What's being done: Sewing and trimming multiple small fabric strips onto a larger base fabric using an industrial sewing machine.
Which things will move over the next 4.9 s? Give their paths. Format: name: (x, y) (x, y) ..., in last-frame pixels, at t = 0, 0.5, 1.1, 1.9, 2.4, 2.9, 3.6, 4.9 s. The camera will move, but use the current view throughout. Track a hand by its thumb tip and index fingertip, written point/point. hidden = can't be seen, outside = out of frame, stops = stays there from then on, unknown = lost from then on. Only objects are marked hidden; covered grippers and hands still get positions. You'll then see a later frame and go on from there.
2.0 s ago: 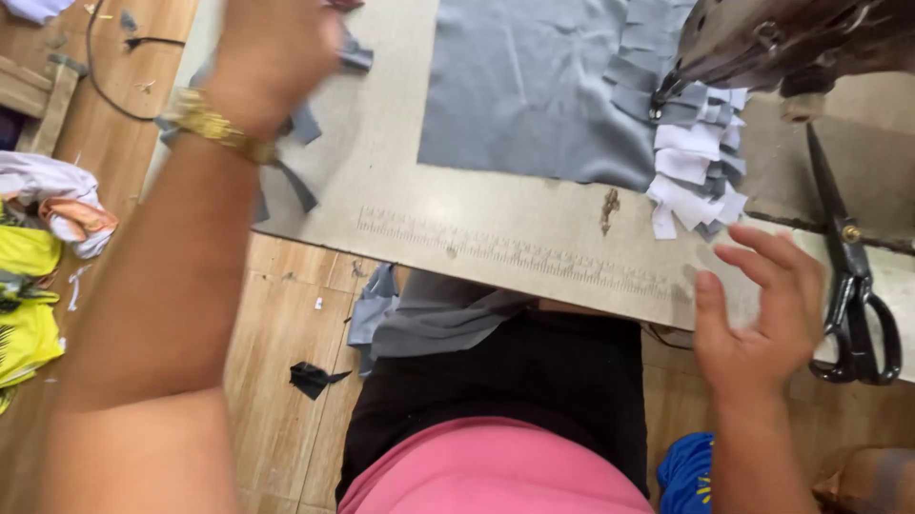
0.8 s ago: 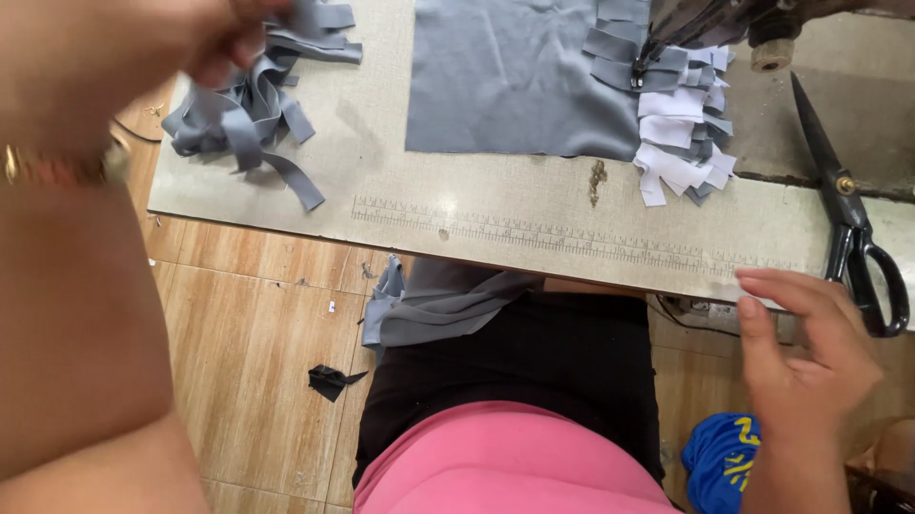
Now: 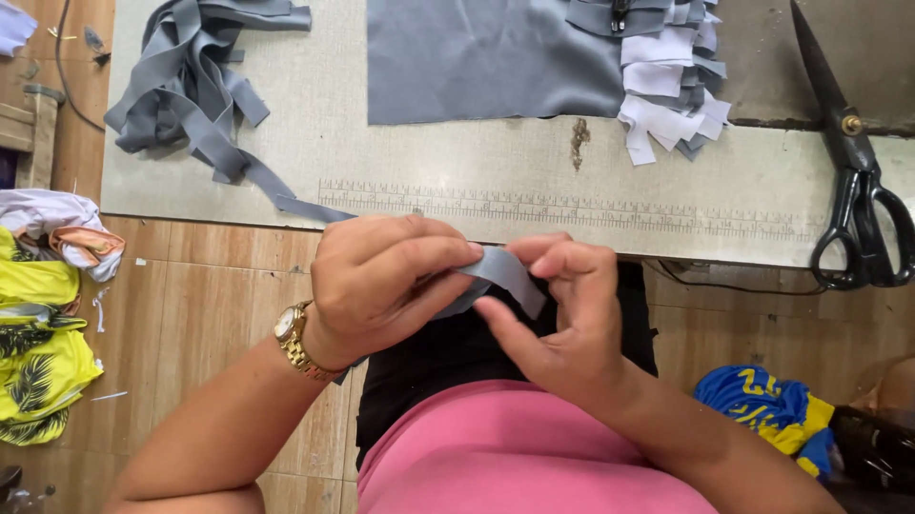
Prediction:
long gray fabric strip: (479, 271) (525, 127) (489, 24) (578, 42) (567, 41) (475, 17) (482, 19) (477, 13)
gray base fabric with sewn fringe: (529, 60) (529, 60) (529, 60) (529, 60) (529, 60) (529, 60) outside outside
left hand: (472, 268)/(471, 253) (502, 127)/(495, 130) (584, 62)/(615, 33) (535, 33)/(558, 45) (526, 21)/(537, 43) (579, 78)/(604, 32) (592, 110)/(616, 45) (589, 111)/(619, 45)
right hand: (482, 309)/(543, 276) (618, 151)/(616, 141) (651, 31)/(677, 32) (683, 39)/(740, 10) (669, 42)/(712, 16) (679, 52)/(696, 40) (634, 98)/(637, 49) (680, 65)/(683, 46)

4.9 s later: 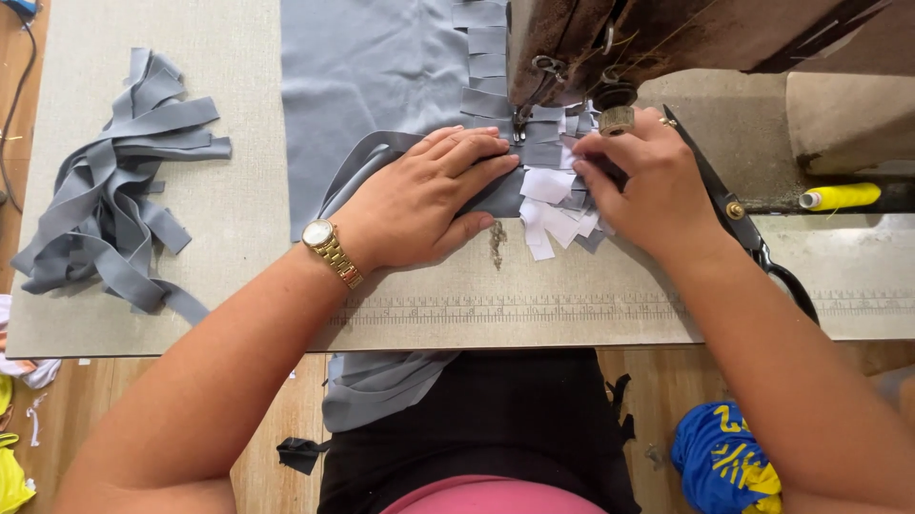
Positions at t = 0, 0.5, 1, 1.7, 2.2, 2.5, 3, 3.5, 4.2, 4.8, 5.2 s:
black tailor scissors: (738, 217) (738, 217) (738, 217) (738, 217) (738, 217) (738, 217) (738, 217) (738, 217) (738, 217) (735, 221) (603, 303)
long gray fabric strip: (380, 143) (382, 143) (380, 143) (379, 143) (378, 135) (376, 133) (378, 124) (483, 121) (449, 126) (411, 121) (421, 119)
gray base fabric with sewn fringe: (426, 103) (427, 105) (425, 99) (427, 94) (427, 90) (428, 91) (427, 83) (416, 159) (443, 131) (430, 93) (430, 93)
left hand: (496, 219)/(516, 159) (497, 221)/(520, 156) (495, 221)/(519, 158) (497, 221)/(513, 160) (498, 224)/(512, 150) (497, 223)/(510, 146) (496, 223)/(510, 134) (465, 74)/(503, 54) (452, 133)/(443, 111) (397, 126)/(410, 97) (408, 109)/(387, 123)
right hand: (581, 163)/(579, 148) (595, 151)/(593, 150) (544, 207)/(537, 154) (529, 216)/(529, 177) (530, 207)/(531, 167) (530, 204)/(531, 162) (534, 197)/(529, 148) (532, 191)/(528, 148) (561, 215)/(513, 180) (755, 333)/(780, 289) (701, 418)/(657, 364)

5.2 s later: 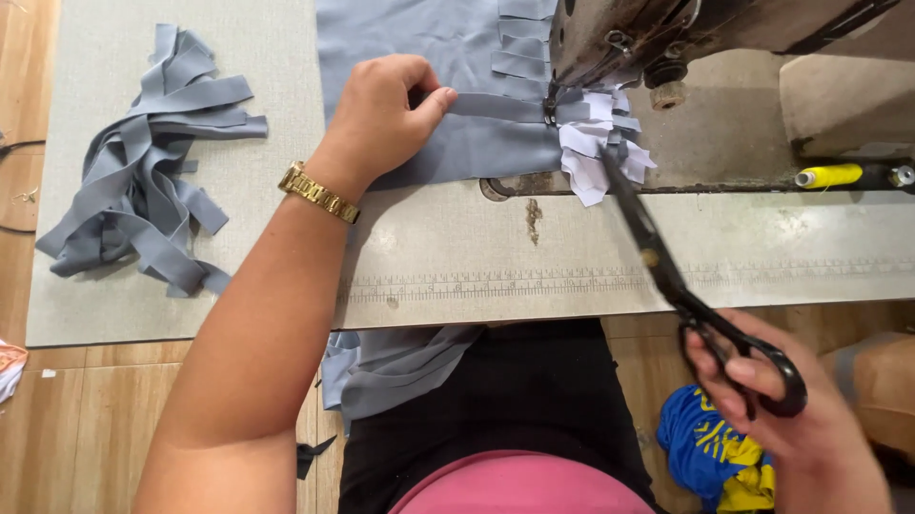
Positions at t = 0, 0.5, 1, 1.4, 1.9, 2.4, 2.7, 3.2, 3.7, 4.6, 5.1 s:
black tailor scissors: (655, 266) (555, 209) (564, 231) (633, 260) (670, 229) stops
long gray fabric strip: (460, 103) (457, 108) (441, 97) (439, 92) (484, 105) (370, 146) (357, 132) (411, 154) (397, 147) (419, 165) (427, 166)
gray base fabric with sewn fringe: (472, 77) (472, 77) (472, 77) (472, 77) (477, 71) (476, 79) (479, 80) (468, 83) (470, 74) (463, 95) (460, 96)
left hand: (449, 93)/(427, 106) (439, 99)/(417, 124) (426, 78)/(401, 102) (429, 76)/(405, 90) (494, 131)/(475, 130) (491, 133)/(468, 137) (484, 126)/(463, 127) (537, 183)/(532, 178) (536, 163)/(521, 162) (546, 201)/(529, 201) (551, 193)/(539, 192)
right hand: (742, 367)/(688, 328) (638, 264)/(584, 287) (604, 321)/(606, 310) (722, 304)/(691, 260) (706, 233)/(683, 207) (623, 198)/(607, 194) (570, 203)/(561, 155) (570, 165)/(569, 156) (579, 163)/(564, 151) (607, 166)/(612, 134) (601, 135)/(598, 127)

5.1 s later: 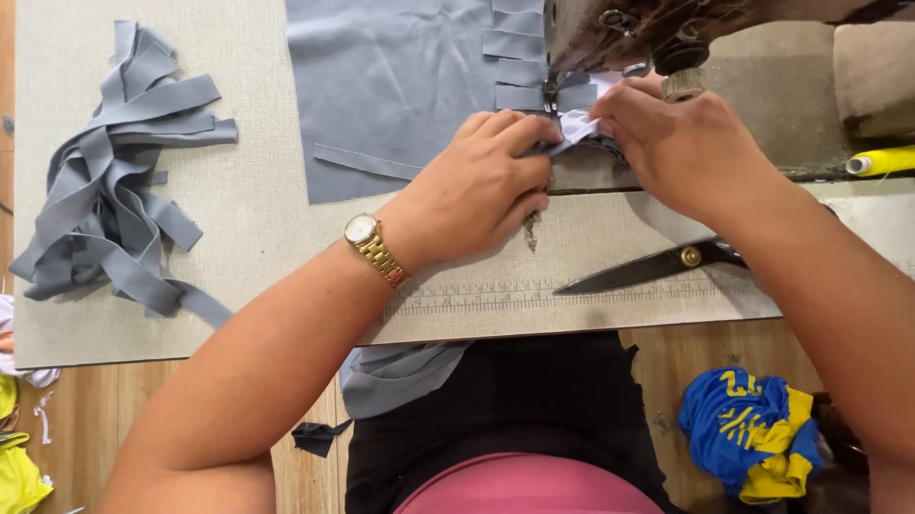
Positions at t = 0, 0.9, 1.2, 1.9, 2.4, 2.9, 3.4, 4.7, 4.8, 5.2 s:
long gray fabric strip: (407, 171) (402, 167) (401, 165) (481, 170) (534, 134) (531, 126) (554, 120) (538, 126) stops
left hand: (548, 199)/(535, 196) (546, 179)/(526, 171) (543, 194)/(523, 183) (557, 183)/(550, 183) (520, 134)/(514, 135) (519, 114)/(498, 128) (543, 142)/(538, 137) (508, 132)/(516, 148) (510, 138)/(516, 152) (506, 132)/(517, 139)
right hand: (611, 124)/(607, 115) (595, 171)/(571, 125) (591, 198)/(567, 143) (565, 199)/(544, 161) (602, 136)/(605, 137) (589, 108)/(609, 126) (578, 110)/(620, 123) (594, 146)/(574, 115) (595, 146)/(572, 131) (596, 152)/(580, 135)

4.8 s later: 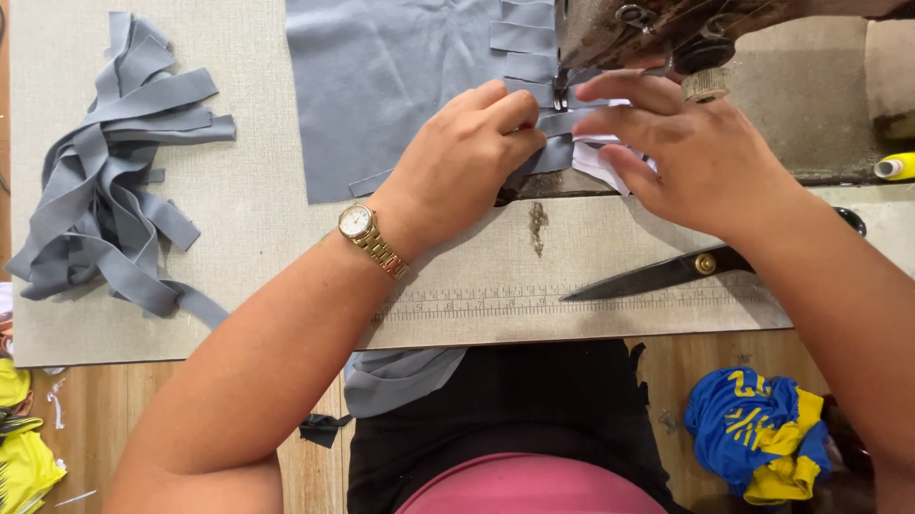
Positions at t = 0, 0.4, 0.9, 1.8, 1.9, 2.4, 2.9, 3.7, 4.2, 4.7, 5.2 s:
black tailor scissors: (711, 263) (711, 263) (711, 263) (711, 263) (711, 263) (711, 263) (711, 263) (711, 263) (711, 263) (652, 300) (579, 229)
long gray fabric strip: (549, 124) (553, 122) (560, 121) (562, 118) (562, 116) (561, 115) (567, 116) (558, 109) (509, 91) (503, 88) (493, 95)
gray base fabric with sewn fringe: (440, 77) (440, 77) (440, 77) (450, 78) (450, 74) (466, 67) (485, 61) (481, 62) (475, 100) stops
left hand: (517, 137)/(524, 151) (513, 130)/(524, 137) (545, 147)/(541, 149) (528, 154)/(555, 136) (523, 154)/(556, 138) (525, 152)/(559, 128) (520, 150)/(560, 124) (499, 135)/(554, 114) (494, 92)/(504, 78) (456, 69)/(487, 80) (449, 90)/(480, 103)
right hand: (607, 146)/(582, 129) (608, 151)/(591, 134) (603, 148)/(578, 130) (597, 153)/(580, 125) (604, 152)/(579, 130) (603, 161)/(576, 125) (595, 164)/(576, 128) (596, 156)/(577, 122) (809, 246)/(787, 215) (732, 394)/(720, 360) (675, 293)/(607, 318)

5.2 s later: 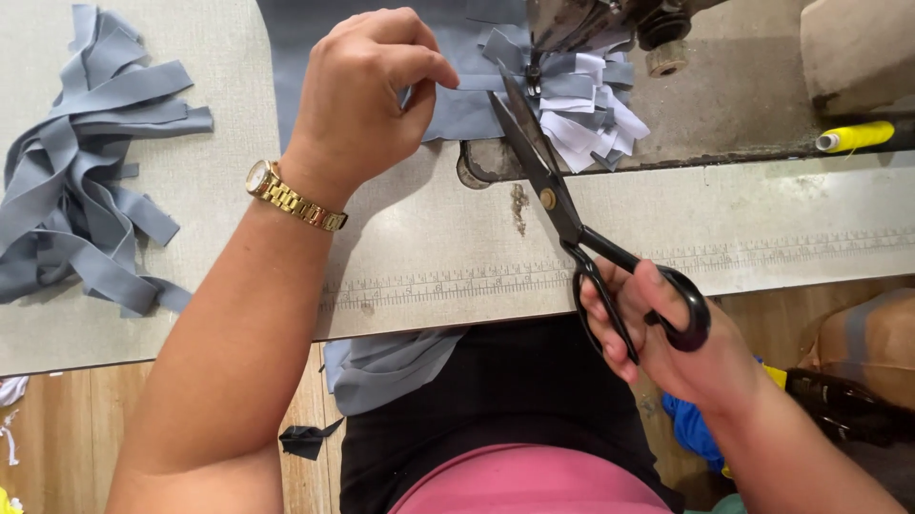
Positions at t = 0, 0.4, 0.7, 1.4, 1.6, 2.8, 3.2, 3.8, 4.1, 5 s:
black tailor scissors: (553, 206) (541, 203) (704, 193) (768, 111) stops
long gray fabric strip: (465, 81) (433, 92) (429, 67) (458, 106) (460, 101) (528, 91) (515, 99) (535, 102) stops
gray base fabric with sewn fringe: (450, 93) (450, 93) (450, 93) (450, 93) (450, 93) (450, 93) (450, 93) (467, 20) (466, 29) (501, 47)
left hand: (422, 77)/(452, 88) (410, 70)/(442, 72) (408, 57)/(443, 39) (469, 102)/(492, 97) (467, 96)/(489, 91) (503, 93)/(520, 86) (481, 103)/(498, 100) (520, 133)/(535, 120) (515, 133)/(530, 123) (508, 147)/(540, 108)
right hand: (646, 262)/(584, 294) (605, 271)/(586, 291) (710, 280)/(729, 265) (721, 197)/(731, 156) (561, 209)/(549, 148) (576, 78)/(584, 73) (564, 85)/(585, 80) (559, 119)/(554, 111) (556, 126)/(559, 102) (557, 129)/(556, 104)

